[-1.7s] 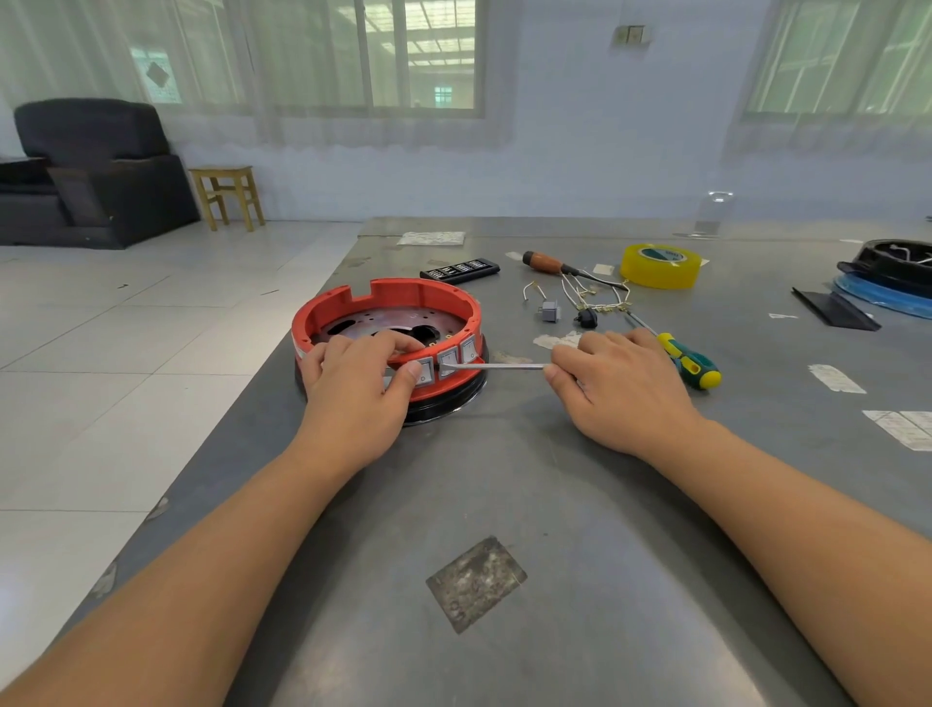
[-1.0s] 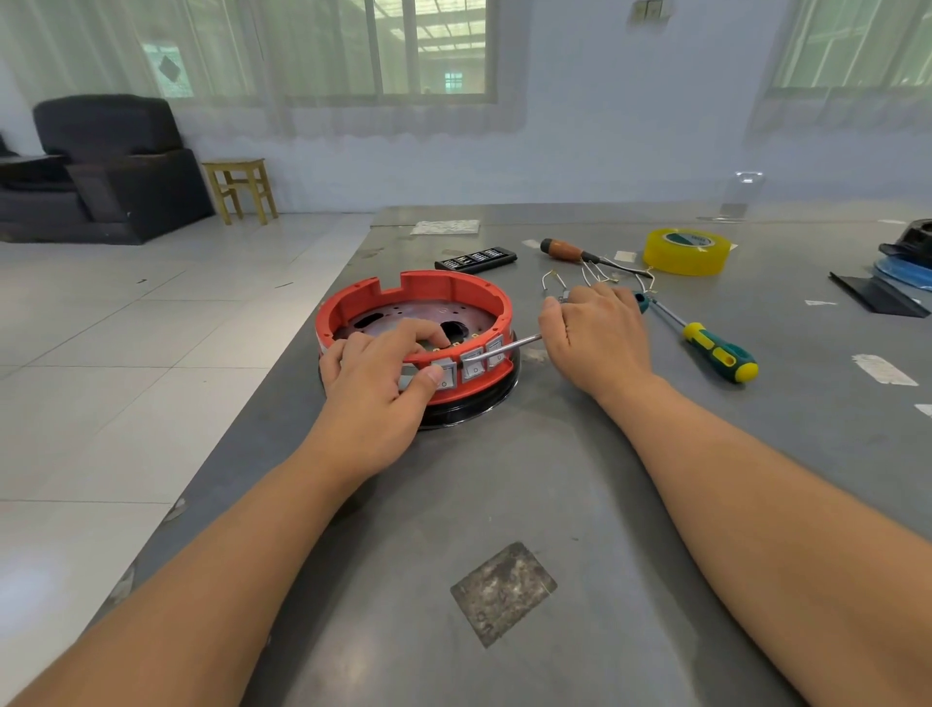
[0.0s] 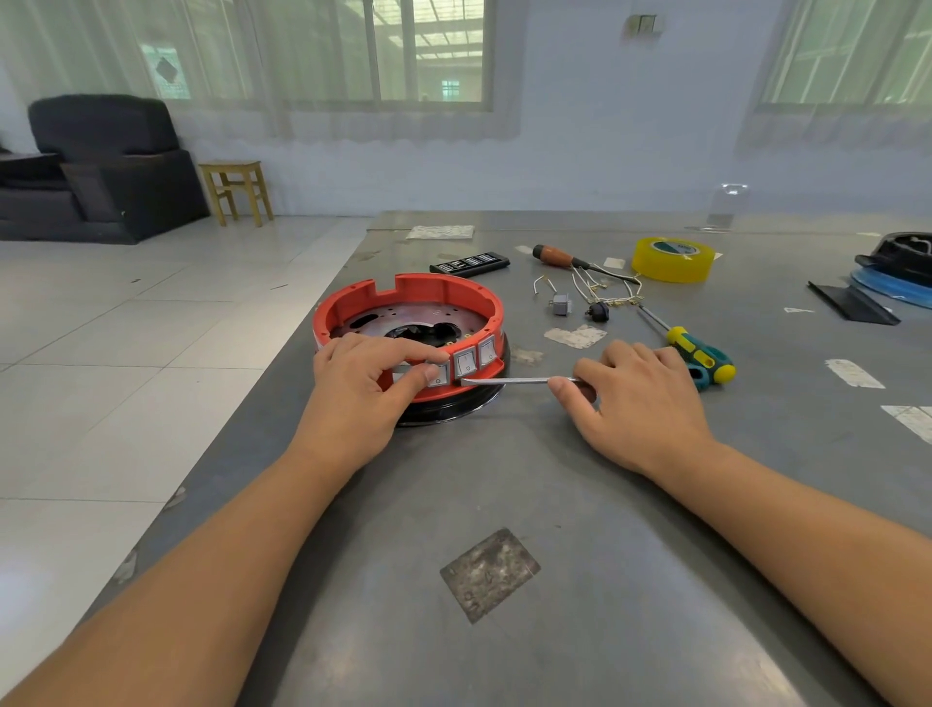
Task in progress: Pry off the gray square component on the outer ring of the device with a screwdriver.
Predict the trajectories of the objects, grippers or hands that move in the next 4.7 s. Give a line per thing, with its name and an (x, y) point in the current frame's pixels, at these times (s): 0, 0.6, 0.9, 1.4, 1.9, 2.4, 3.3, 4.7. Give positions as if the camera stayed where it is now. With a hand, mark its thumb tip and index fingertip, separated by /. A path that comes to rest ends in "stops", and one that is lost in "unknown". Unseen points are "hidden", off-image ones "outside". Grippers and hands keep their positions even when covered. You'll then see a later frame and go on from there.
teal-handled flathead screwdriver: (585, 380) (569, 372) (560, 363) (544, 350) (574, 359) (626, 352) (642, 396) (642, 396)
gray square component: (486, 351) (486, 351) (486, 351) (486, 351) (486, 351) (486, 351) (486, 351) (508, 326)
left hand: (430, 363)/(443, 348) (429, 360)/(442, 359) (427, 363)/(440, 367) (428, 362)/(440, 367) (429, 367)/(444, 363) (430, 366)/(443, 350) (431, 370)/(416, 340) (458, 375)/(449, 343)
right hand: (557, 376)/(584, 394) (528, 382)/(584, 398) (540, 363)/(565, 381) (532, 335)/(546, 352) (563, 346)/(573, 364) (617, 339)/(628, 355) (453, 401)/(468, 350) (521, 339)/(522, 323)

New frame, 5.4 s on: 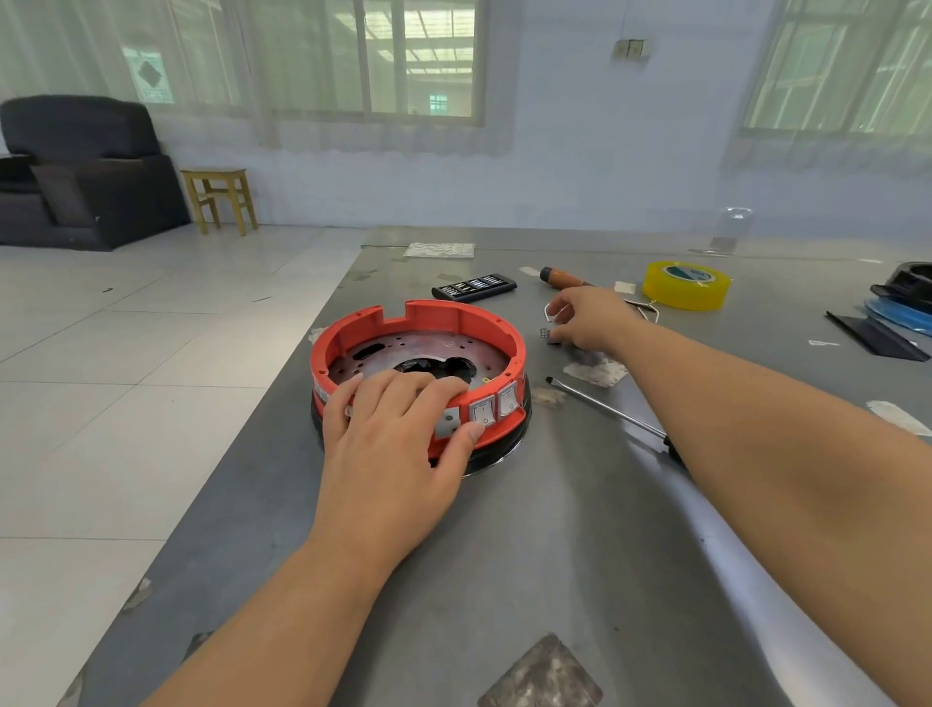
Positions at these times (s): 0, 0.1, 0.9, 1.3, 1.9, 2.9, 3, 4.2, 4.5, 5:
red ring-shaped device with black base: (419, 379) (420, 378) (421, 381) (418, 388) (416, 395) (395, 387) (395, 387) (427, 402) stops
teal-handled flathead screwdriver: (663, 437) (663, 437) (663, 437) (637, 419) (630, 399) (600, 420) (600, 421) (569, 369) (594, 383) (620, 440)
gray square component: (550, 334) (551, 334) (571, 338) stops
left hand: (468, 422)/(459, 390) (467, 422)/(459, 390) (471, 420)/(459, 387) (466, 418)/(456, 394) (434, 411)/(436, 386) (434, 395)/(437, 367) (431, 395)/(439, 367) (445, 421)/(465, 403) (442, 423)/(465, 414) (441, 421)/(465, 414)
right hand: (547, 336)/(548, 316) (549, 336)/(546, 317) (567, 336)/(559, 311) (612, 413)/(632, 396) (649, 406)/(647, 404) (612, 433)/(597, 419) (611, 432)/(596, 420) (559, 364)/(581, 376) (556, 400)/(605, 397) (590, 441)/(627, 469)

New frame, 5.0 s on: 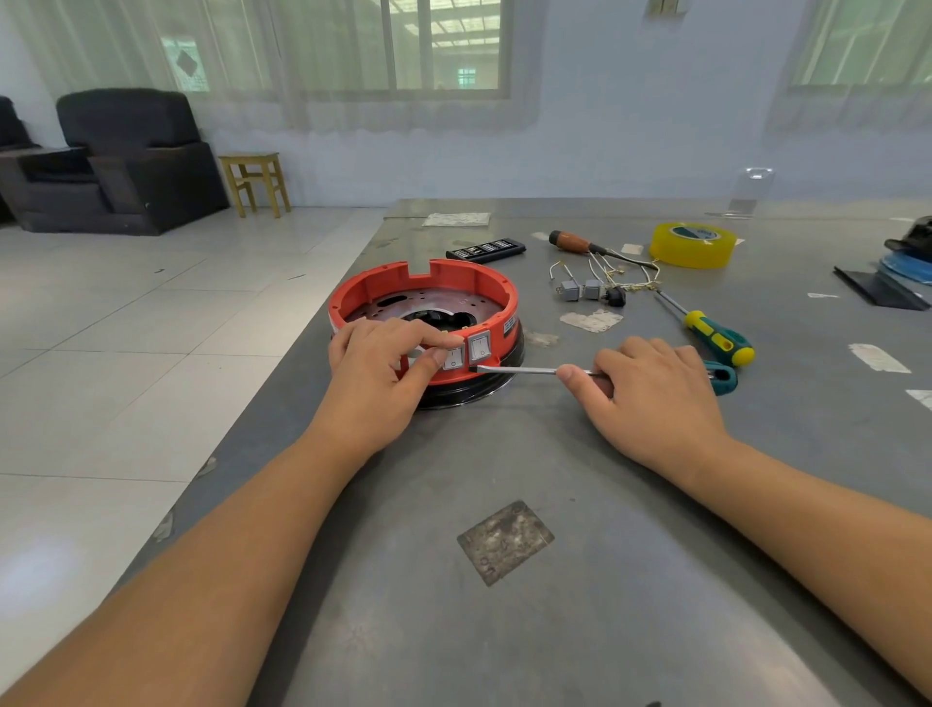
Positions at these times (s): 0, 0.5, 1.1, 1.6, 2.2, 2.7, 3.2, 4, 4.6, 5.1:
teal-handled flathead screwdriver: (604, 376) (601, 387) (603, 387) (589, 367) (569, 334) (577, 347) (601, 365) (575, 333) (558, 317) (601, 369)
right hand: (565, 364)/(602, 394) (558, 372)/(600, 409) (559, 371)/(598, 404) (558, 335)/(595, 392) (556, 301)/(582, 335) (545, 314)/(585, 358) (553, 356)/(607, 386) (558, 301)/(583, 348) (553, 285)/(571, 322) (557, 363)/(609, 391)

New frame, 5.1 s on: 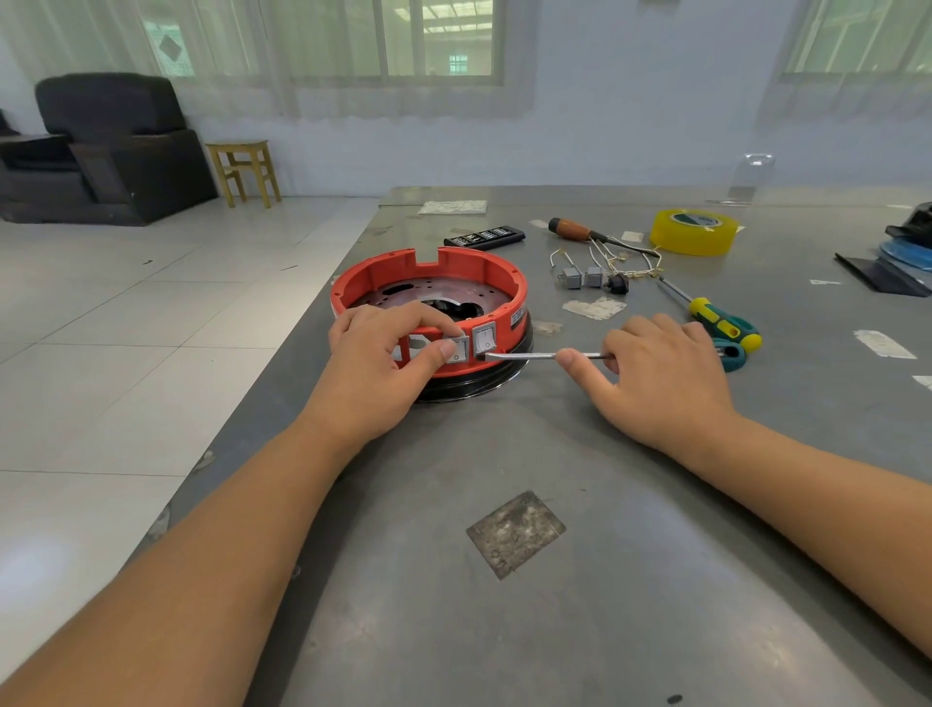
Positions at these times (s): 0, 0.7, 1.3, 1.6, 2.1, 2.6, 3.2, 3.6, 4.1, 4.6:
teal-handled flathead screwdriver: (612, 356) (609, 363) (583, 342) (572, 328) (590, 341) (651, 324) (655, 359) stops
gray square component: (484, 338) (484, 338) (484, 338) (484, 338) (484, 338) (484, 338) (484, 338) (461, 352) (479, 327) (498, 336)
left hand: (446, 336)/(458, 330) (446, 336)/(454, 332) (447, 337)/(454, 333) (448, 335)/(454, 334) (445, 339)/(455, 329) (445, 335)/(455, 322) (451, 339)/(447, 329) (451, 338)/(439, 326) (468, 349)/(475, 309) (480, 357)/(477, 321)
right hand: (564, 350)/(616, 379) (557, 356)/(613, 389) (530, 348)/(589, 365) (524, 343)/(577, 349) (546, 350)/(600, 363) (653, 313)/(655, 324) (551, 348)/(571, 307) (451, 366)/(461, 328) (484, 349)/(493, 311) (499, 351)/(497, 319)

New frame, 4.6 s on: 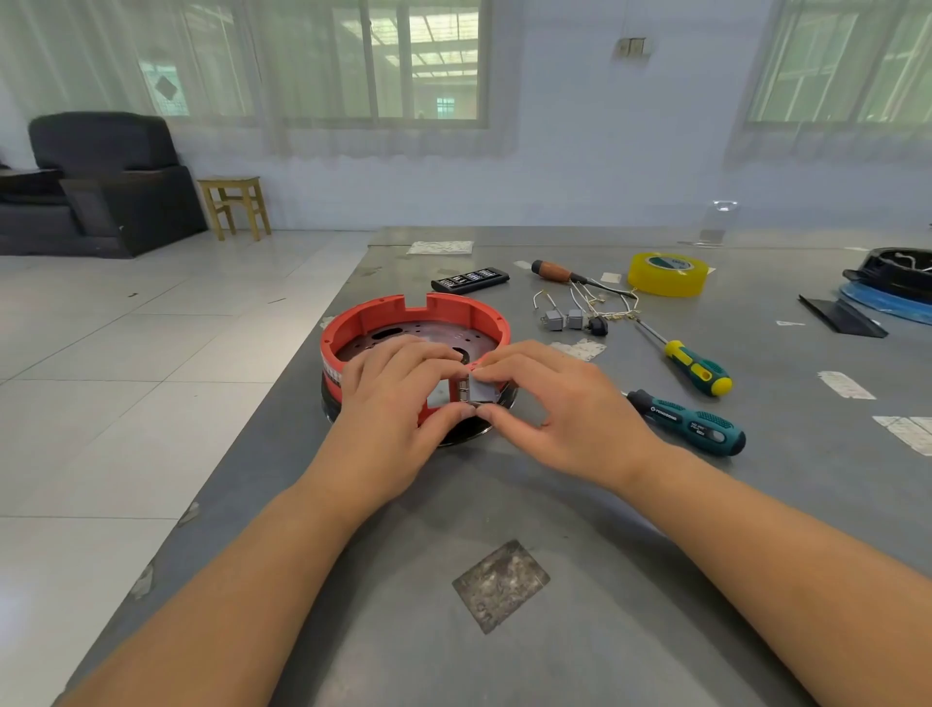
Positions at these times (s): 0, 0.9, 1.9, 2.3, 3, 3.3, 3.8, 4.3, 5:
teal-handled flathead screwdriver: (639, 401) (639, 401) (632, 396) (628, 382) (579, 404) (576, 399) (567, 395) (557, 372) (558, 370)
gray square component: (482, 389) (528, 323) stops
left hand: (465, 405)/(463, 370) (458, 386)/(450, 361) (447, 390)/(442, 375) (433, 387)/(426, 372) (418, 378)/(422, 357) (417, 373)/(426, 351) (414, 372)/(427, 351) (428, 379)/(447, 368) (433, 388)/(448, 383)
right hand: (483, 401)/(481, 370) (528, 322)/(527, 313) (613, 397)/(627, 395) (626, 372)/(631, 379) (571, 399)/(583, 415) (572, 398)/(571, 406) (564, 395)/(567, 401) (532, 373)/(566, 385) (534, 372)/(567, 383)

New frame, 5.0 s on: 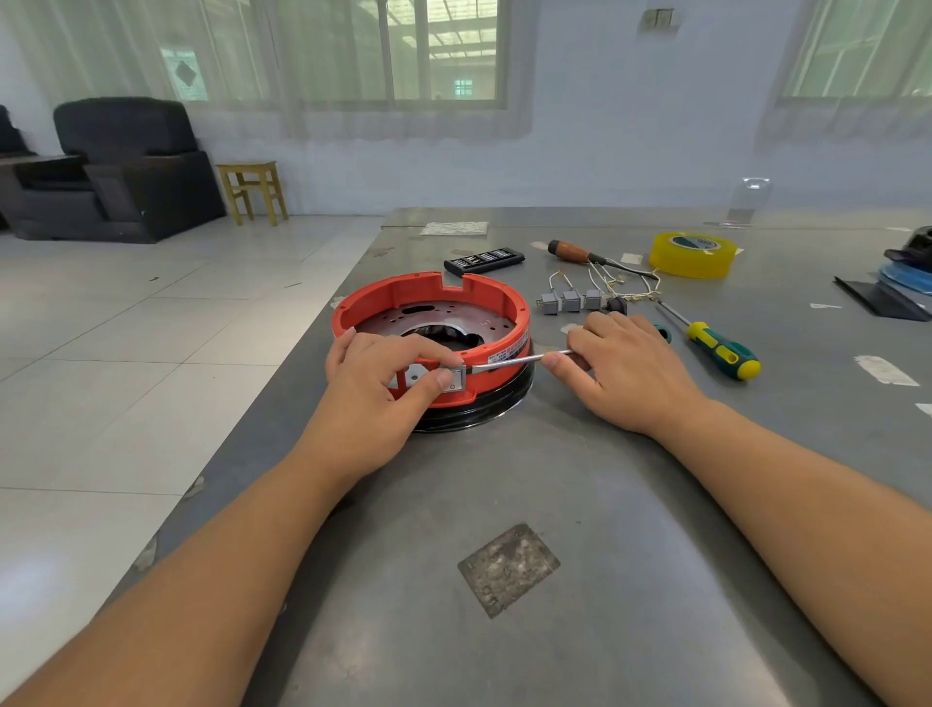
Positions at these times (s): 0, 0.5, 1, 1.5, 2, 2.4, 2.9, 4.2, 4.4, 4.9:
teal-handled flathead screwdriver: (574, 351) (601, 368) (595, 375) (571, 358) (557, 351) (574, 359) (608, 341) (645, 388) stops
gray square component: (453, 379) (453, 379) (453, 379) (453, 379) (453, 379) (453, 379) (453, 379) (449, 378) (450, 378) (472, 345)
left hand: (442, 366)/(457, 360) (444, 366)/(454, 359) (446, 367)/(455, 364) (440, 363)/(452, 361) (445, 364)/(452, 365) (444, 366)/(455, 363) (443, 367)/(455, 361) (449, 366)/(444, 365) (451, 366)/(443, 364) (464, 370)/(472, 337)
right hand: (548, 351)/(583, 364) (567, 366)/(611, 387) (554, 380)/(605, 397) (537, 364)/(585, 373) (528, 359)/(568, 360) (542, 364)/(587, 373) (589, 337)/(611, 363) (446, 416)/(455, 357) (451, 393)/(451, 360) (481, 363)/(488, 333)

